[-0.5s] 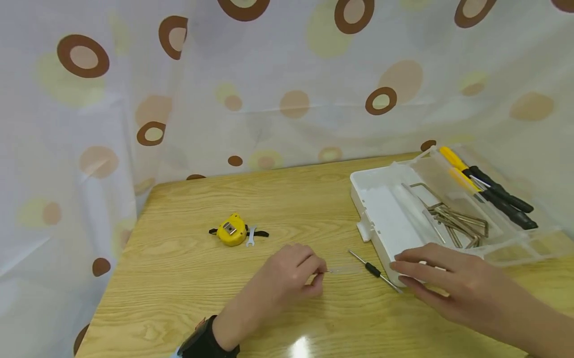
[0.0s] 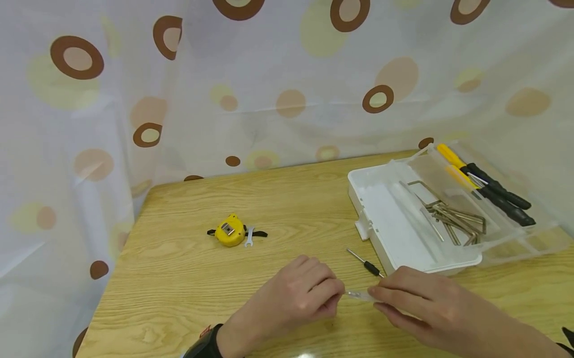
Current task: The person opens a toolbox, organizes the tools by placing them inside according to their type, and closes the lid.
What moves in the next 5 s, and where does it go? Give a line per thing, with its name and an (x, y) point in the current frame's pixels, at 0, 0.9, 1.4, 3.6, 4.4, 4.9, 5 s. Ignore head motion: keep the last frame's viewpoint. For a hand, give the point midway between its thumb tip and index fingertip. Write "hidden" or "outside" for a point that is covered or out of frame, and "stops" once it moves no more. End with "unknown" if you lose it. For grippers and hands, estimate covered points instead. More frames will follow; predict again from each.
small clear plastic tube: (358, 295) (482, 214) (507, 210) hidden hidden hidden hidden
double-ended screwdriver with black grip: (372, 268) (372, 268) (372, 268) (372, 268) (372, 267) (351, 292) (350, 295)
left hand: (340, 285) (302, 280) (276, 281) (290, 285) (285, 288) stops
right hand: (377, 301) (484, 224) (516, 210) (494, 212) (367, 278) (357, 298) (357, 299)

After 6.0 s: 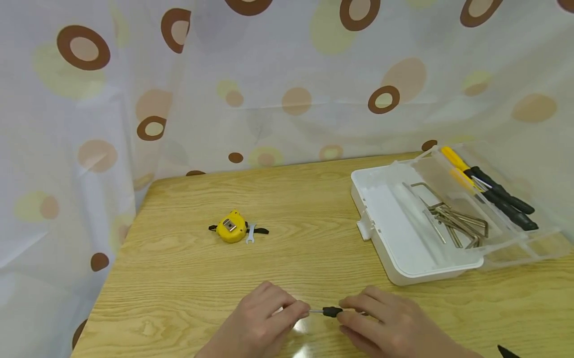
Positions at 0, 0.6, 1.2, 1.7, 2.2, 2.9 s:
double-ended screwdriver with black grip: (332, 312) (330, 307) (336, 319) (389, 259) (434, 214) (471, 177)
left hand: (314, 311) (305, 302) (314, 312) (304, 293) (258, 297) (255, 303)
right hand: (344, 322) (348, 315) (348, 322) (398, 267) unknown

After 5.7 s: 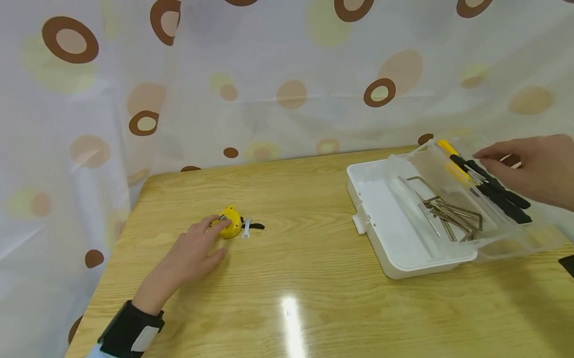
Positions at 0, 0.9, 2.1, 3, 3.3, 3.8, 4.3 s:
yellow tape measure: hidden (230, 221) (219, 225) (292, 218) (325, 240) (335, 257) (356, 257)

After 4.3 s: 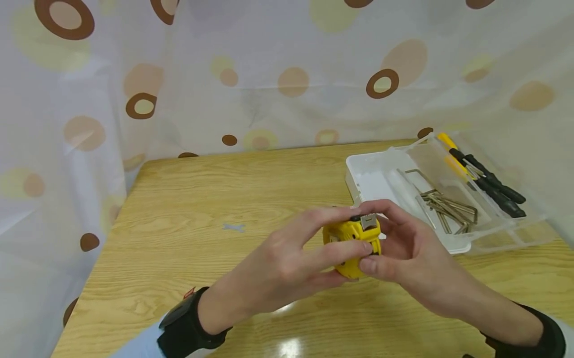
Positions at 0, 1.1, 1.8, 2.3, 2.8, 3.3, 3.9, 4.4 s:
yellow tape measure: (353, 246) (388, 196) (398, 204) (394, 222) (396, 212) (401, 211) stops
left hand: (364, 259) (267, 248) (270, 253) (269, 256) (260, 243) (235, 217) (245, 227) (243, 230)
right hand: (359, 233) (388, 186) (392, 209) (397, 221) (393, 207) (417, 209) (428, 226) (422, 233)

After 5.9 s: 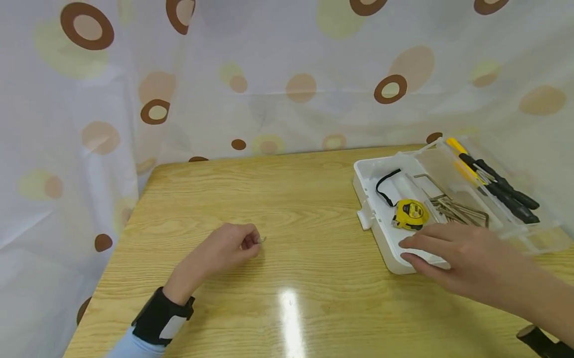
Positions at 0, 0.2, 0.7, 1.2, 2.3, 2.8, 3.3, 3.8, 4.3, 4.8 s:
double-ended screwdriver with black grip: (468, 161) (468, 161) (468, 161) (468, 161) (468, 161) (468, 161) (468, 161) (383, 174) (382, 173) (362, 165)
yellow tape measure: (411, 215) (411, 215) (411, 215) (411, 215) (411, 215) (411, 215) (411, 215) (329, 225) stops
small flat silver wrench: (260, 241) (282, 247) (313, 269) hidden (509, 170) hidden hidden hidden hidden hidden
white toolbox with clear lid and folding trays: (433, 208) (433, 208) (433, 208) (433, 208) (433, 208) (433, 208) (441, 211) (362, 217) (363, 216) (355, 214)
left hand: (268, 245) (289, 251) (317, 269) (306, 256) (259, 240) (261, 241) (280, 243) (292, 245) (304, 246) (305, 244)
right hand: (407, 252) (386, 260) (333, 272) (338, 254) (515, 169) unknown

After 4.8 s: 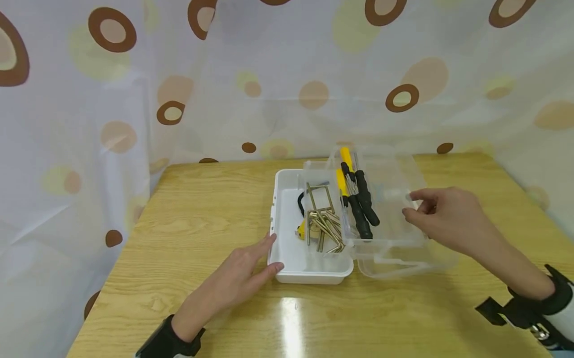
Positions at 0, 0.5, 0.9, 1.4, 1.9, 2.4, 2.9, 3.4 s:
double-ended screwdriver with black grip: (346, 171) (331, 169) (327, 169) (312, 172) (293, 180) hidden hidden hidden
white toolbox with clear lid and folding trays: (335, 219) (328, 217) (325, 217) (323, 218) (313, 218) (308, 220) (306, 220) hidden
left hand: (285, 246) (319, 241) (329, 240) (312, 243) (288, 239) (277, 246) (269, 237) unknown
right hand: (406, 206) (386, 221) (388, 193) (386, 181) (335, 188) (280, 214) (273, 221) unknown

